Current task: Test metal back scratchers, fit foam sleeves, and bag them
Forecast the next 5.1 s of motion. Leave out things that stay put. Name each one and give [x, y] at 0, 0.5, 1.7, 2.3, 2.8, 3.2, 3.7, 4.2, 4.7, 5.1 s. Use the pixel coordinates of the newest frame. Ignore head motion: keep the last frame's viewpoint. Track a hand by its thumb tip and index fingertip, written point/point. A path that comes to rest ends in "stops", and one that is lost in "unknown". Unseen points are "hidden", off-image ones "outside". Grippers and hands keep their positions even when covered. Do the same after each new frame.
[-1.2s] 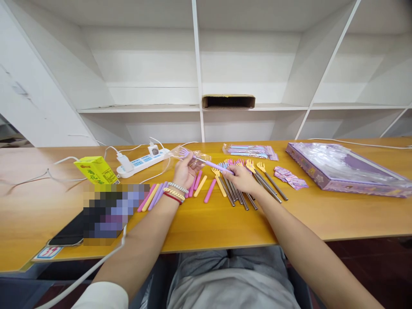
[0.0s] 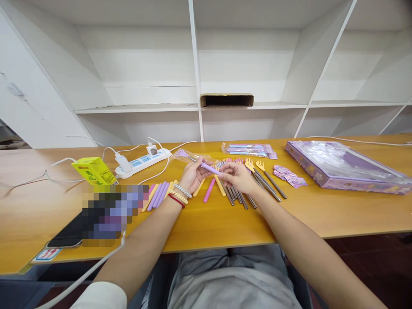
clear plastic bag: [195, 160] [197, 160] [205, 165] [207, 166] [208, 166] [207, 161] [205, 162] [204, 161] [207, 161] [204, 160]
left hand: [202, 158]/[205, 161] [204, 158]/[207, 162] [213, 170]/[214, 170] [206, 160]/[209, 160] [209, 163]/[206, 164] [210, 163]/[209, 164] [210, 164]/[208, 165] [212, 165]/[211, 167] [216, 170]/[214, 169] [212, 168]/[210, 168]
right hand: [218, 177]/[220, 173] [218, 178]/[220, 173] [217, 198]/[210, 166] [215, 199]/[210, 173] [215, 192]/[214, 180] [215, 184]/[216, 182] [217, 184]/[217, 182] [219, 180]/[222, 181] [220, 181]/[223, 183] [218, 188]/[216, 175]

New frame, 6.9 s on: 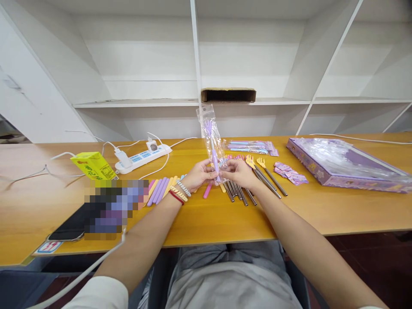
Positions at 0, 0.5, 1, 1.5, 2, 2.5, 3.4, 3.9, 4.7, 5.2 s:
purple back scratcher with foam sleeve: [214, 152] [218, 155] [221, 155] [223, 155] [224, 153] [224, 153] stops
clear plastic bag: [212, 142] [218, 146] [221, 147] [225, 147] [226, 145] [227, 144] [228, 143] [227, 144] [228, 145] [228, 147]
left hand: [221, 174]/[222, 162] [223, 178]/[224, 167] [223, 178]/[224, 173] [223, 175]/[226, 170] [223, 178]/[225, 168] [223, 177]/[224, 167] [223, 177]/[224, 166] [222, 176]/[223, 167] [222, 176]/[223, 167] [220, 177]/[219, 173]
right hand: [220, 175]/[223, 170] [222, 179]/[223, 181] [223, 178]/[225, 179] [223, 178]/[226, 180] [223, 177]/[227, 179] [227, 178]/[227, 181] [228, 179]/[223, 180] stops

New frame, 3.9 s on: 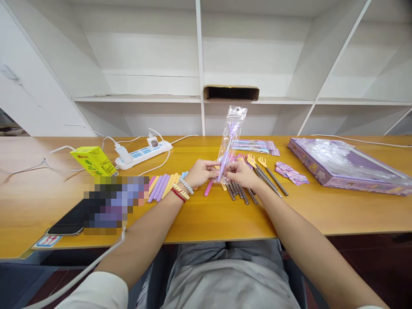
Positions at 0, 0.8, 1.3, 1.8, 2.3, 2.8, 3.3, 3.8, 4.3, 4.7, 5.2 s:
purple back scratcher with foam sleeve: [227, 151] [227, 152] [228, 153] [228, 154] [232, 159] [229, 162] [225, 160] [225, 159] [228, 161] [227, 158] [222, 151]
clear plastic bag: [229, 142] [230, 143] [230, 145] [231, 147] [235, 156] [230, 159] [225, 156] [225, 157] [229, 160] [227, 154] [221, 141]
left hand: [224, 174]/[224, 165] [223, 174]/[224, 165] [221, 175]/[220, 171] [223, 175]/[220, 171] [222, 174]/[225, 177] [223, 179]/[218, 189] [223, 183]/[217, 188] [224, 180]/[219, 187] [223, 174]/[218, 188] [225, 178]/[217, 187] [222, 172]/[215, 180]
right hand: [228, 177]/[224, 178] [222, 177]/[225, 178] [220, 178]/[224, 179] [221, 176]/[228, 186] [222, 177]/[227, 187] [222, 180]/[232, 189] [222, 182]/[231, 191] [223, 176]/[232, 187] [225, 178]/[233, 187] [222, 178]/[232, 187] [221, 174]/[219, 175]

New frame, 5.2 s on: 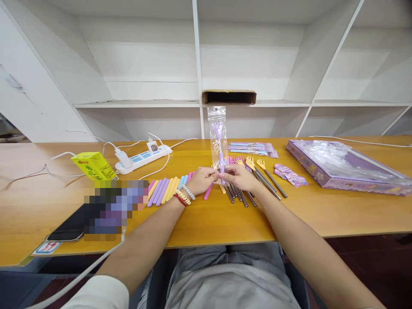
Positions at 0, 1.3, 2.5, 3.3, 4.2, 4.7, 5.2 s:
purple back scratcher with foam sleeve: [220, 154] [217, 164] [237, 146] [234, 147] [233, 146] [233, 147] [221, 157]
clear plastic bag: [219, 144] [216, 164] [238, 141] [235, 141] [234, 141] [233, 141] [220, 148]
right hand: [220, 177]/[218, 178] [225, 186]/[223, 185] [228, 165]/[229, 166] [226, 168]/[226, 168] [227, 168]/[226, 167] [226, 169]/[226, 168] [220, 179]/[222, 179]

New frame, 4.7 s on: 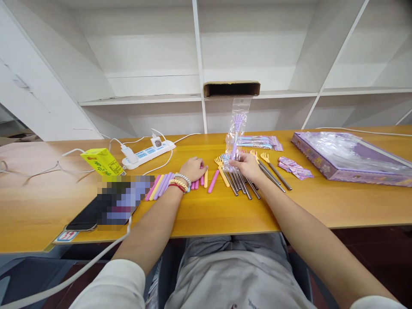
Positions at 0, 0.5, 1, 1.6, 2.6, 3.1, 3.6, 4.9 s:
purple back scratcher with foam sleeve: [236, 140] [224, 151] [229, 151] [231, 150] [221, 145] [220, 148] [225, 152] [227, 154]
clear plastic bag: [236, 134] [223, 141] [229, 140] [233, 138] [224, 137] [224, 141] [229, 147] [231, 149]
left hand: [208, 166]/[203, 167] [226, 166]/[225, 163] [227, 177]/[230, 165] [229, 169]/[230, 162] [220, 162]/[220, 159] [214, 164]/[217, 159] [217, 166]/[219, 161] [220, 168]/[222, 166]
right hand: [229, 163]/[229, 162] [223, 173]/[225, 172] [223, 171]/[223, 172] [222, 165]/[223, 172] [240, 155]/[238, 159] [281, 154]/[279, 154] unknown

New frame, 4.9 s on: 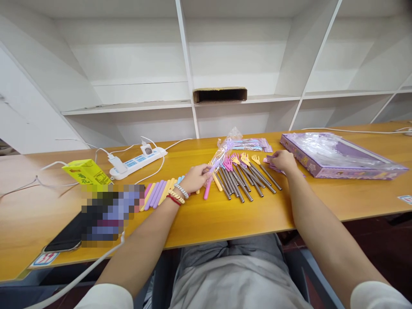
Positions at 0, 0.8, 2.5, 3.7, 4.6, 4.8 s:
purple back scratcher with foam sleeve: [218, 159] [223, 167] [223, 173] [225, 173] [221, 171] [221, 171]
clear plastic bag: [222, 154] [225, 165] [225, 171] [227, 171] [223, 170] [223, 170]
small purple label card: [268, 160] [258, 154] [252, 154] [254, 152] [266, 174] [266, 174]
left hand: [212, 173]/[215, 170] [217, 179]/[217, 181] [219, 182]/[218, 185] [219, 182]/[219, 184] stops
right hand: [267, 159]/[272, 159] [254, 157]/[256, 156] [247, 156]/[249, 160] [252, 151]/[249, 154] [257, 151]/[254, 152] [262, 154]/[260, 154]

